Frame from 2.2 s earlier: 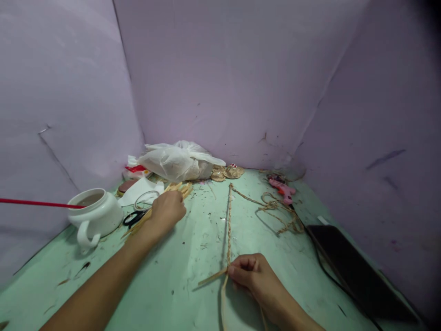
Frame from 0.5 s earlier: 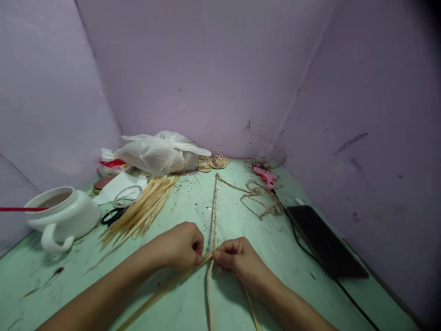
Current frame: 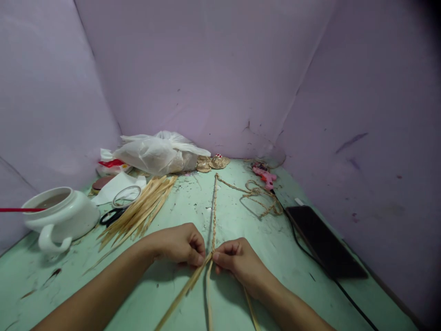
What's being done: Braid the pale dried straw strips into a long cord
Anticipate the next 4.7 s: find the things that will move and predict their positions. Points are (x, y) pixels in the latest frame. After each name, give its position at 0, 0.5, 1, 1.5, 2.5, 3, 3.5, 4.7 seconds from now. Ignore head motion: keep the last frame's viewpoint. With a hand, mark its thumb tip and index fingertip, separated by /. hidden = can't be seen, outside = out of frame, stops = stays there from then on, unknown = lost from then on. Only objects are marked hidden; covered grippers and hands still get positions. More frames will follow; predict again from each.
pale dried straw strip: (181, 296) (201, 299) (241, 299) (249, 294) hidden hidden hidden hidden
left hand: (201, 264)/(199, 268) (212, 260)/(210, 267) (226, 261)/(222, 255) (219, 256)/(215, 256) (217, 253)/(210, 255) (214, 256)/(212, 259) (220, 258)/(214, 262) (226, 263)/(222, 268)
right hand: (211, 256)/(213, 269) (213, 255)/(213, 266) (213, 255)/(215, 263) (216, 253)/(217, 262) (218, 253)/(215, 260) (215, 255)/(220, 262) (222, 257)/(221, 261) (226, 283)/(216, 266)

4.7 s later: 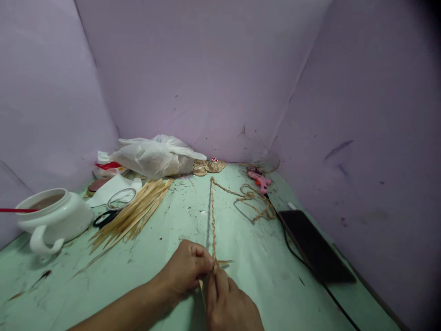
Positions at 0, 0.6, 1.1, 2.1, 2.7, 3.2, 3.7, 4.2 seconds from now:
left hand: (215, 266)/(211, 271) (219, 263)/(213, 273) (219, 263)/(211, 274) (224, 261)/(215, 275) (216, 262)/(214, 275) (200, 267)/(195, 281) (217, 316)/(220, 307) (216, 266)/(213, 276)
right hand: (215, 286)/(206, 270) (226, 279)/(216, 280) (216, 270)/(211, 274) (215, 257)/(217, 260) (211, 254)/(217, 261) (207, 263)/(212, 272) (204, 260)/(204, 267) (208, 262)/(211, 274)

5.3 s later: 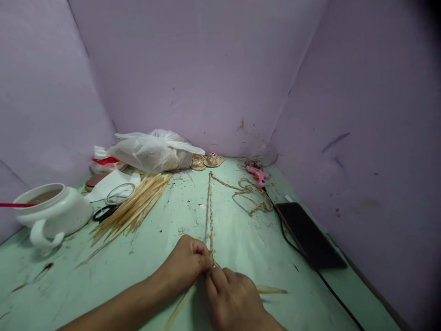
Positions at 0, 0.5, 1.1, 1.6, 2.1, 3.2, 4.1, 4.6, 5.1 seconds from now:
left hand: (209, 265)/(207, 271) (212, 262)/(208, 274) (207, 298)/(211, 288) (208, 252)/(211, 255) (211, 261)/(210, 266) (202, 268)/(204, 274) (208, 263)/(204, 276) (198, 272)/(195, 284) unknown
right hand: (210, 287)/(204, 285) (206, 257)/(210, 266) (203, 257)/(201, 265) (206, 254)/(209, 269) (207, 255)/(210, 272) (216, 270)/(216, 278) (208, 261)/(210, 271) (210, 268)/(209, 272) (201, 263)/(207, 270)

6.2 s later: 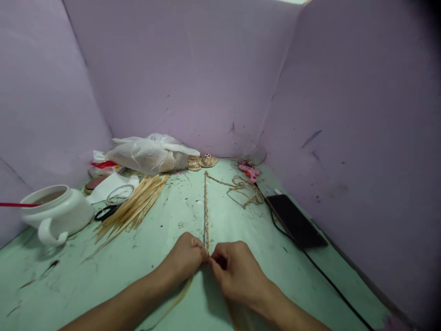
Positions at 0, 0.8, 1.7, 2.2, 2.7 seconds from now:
left hand: (203, 259)/(201, 265) (208, 257)/(205, 267) (209, 277)/(206, 282) (205, 257)/(198, 265) (200, 264)/(200, 268)
right hand: (212, 261)/(214, 272) (206, 252)/(207, 258) (203, 249)/(202, 254) (203, 257)/(203, 263) (213, 270)/(214, 278)

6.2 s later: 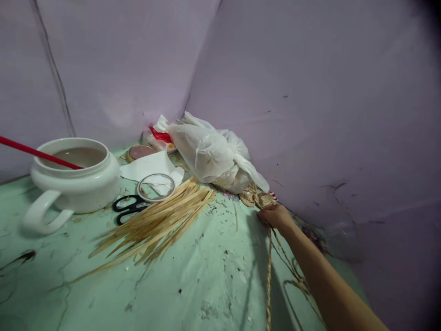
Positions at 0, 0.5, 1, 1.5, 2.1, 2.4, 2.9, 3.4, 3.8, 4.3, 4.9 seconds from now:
braided straw cord: (270, 257) (268, 261) (263, 257) (283, 241) (290, 258) (284, 259) (272, 260) (307, 288) (310, 289) (320, 294) (325, 295)
right hand: (260, 215)/(261, 220) (259, 216)/(253, 213) (297, 243)/(281, 230) (294, 265)/(284, 268) (299, 252)/(289, 250) (302, 261)/(287, 255) (267, 274)/(271, 275) (267, 260)/(270, 263) (261, 262)/(258, 258) (268, 256)/(264, 256) (273, 259)/(266, 248)

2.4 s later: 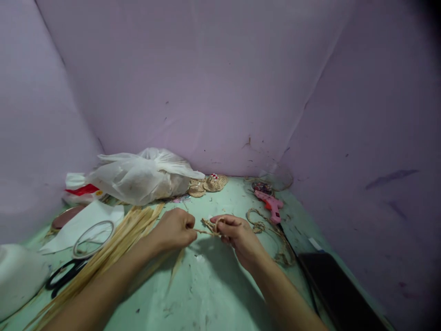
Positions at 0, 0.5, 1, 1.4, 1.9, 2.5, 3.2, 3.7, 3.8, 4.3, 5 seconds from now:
braided straw cord: (212, 228) (209, 233) (245, 235) (246, 234) (249, 234) (248, 233) (255, 225) (255, 222) (257, 224) stops
left hand: (190, 233)/(187, 238) (196, 227)/(195, 233) (193, 230)/(191, 236) (196, 231)/(204, 233) (199, 231)/(199, 239) (200, 227)/(196, 234) (213, 209)/(207, 214) (208, 204)/(208, 205) (209, 204)/(208, 205) (205, 210)/(204, 212) (207, 209)/(204, 212)
right hand: (214, 223)/(210, 224) (208, 247)/(211, 245) (211, 235)/(213, 236) (208, 240)/(205, 238) (207, 233)/(208, 234) (209, 233)/(202, 228) (215, 203)/(214, 205) (214, 196)/(212, 197) (215, 197)/(213, 199) (216, 210)/(215, 212) (213, 201)/(212, 200)

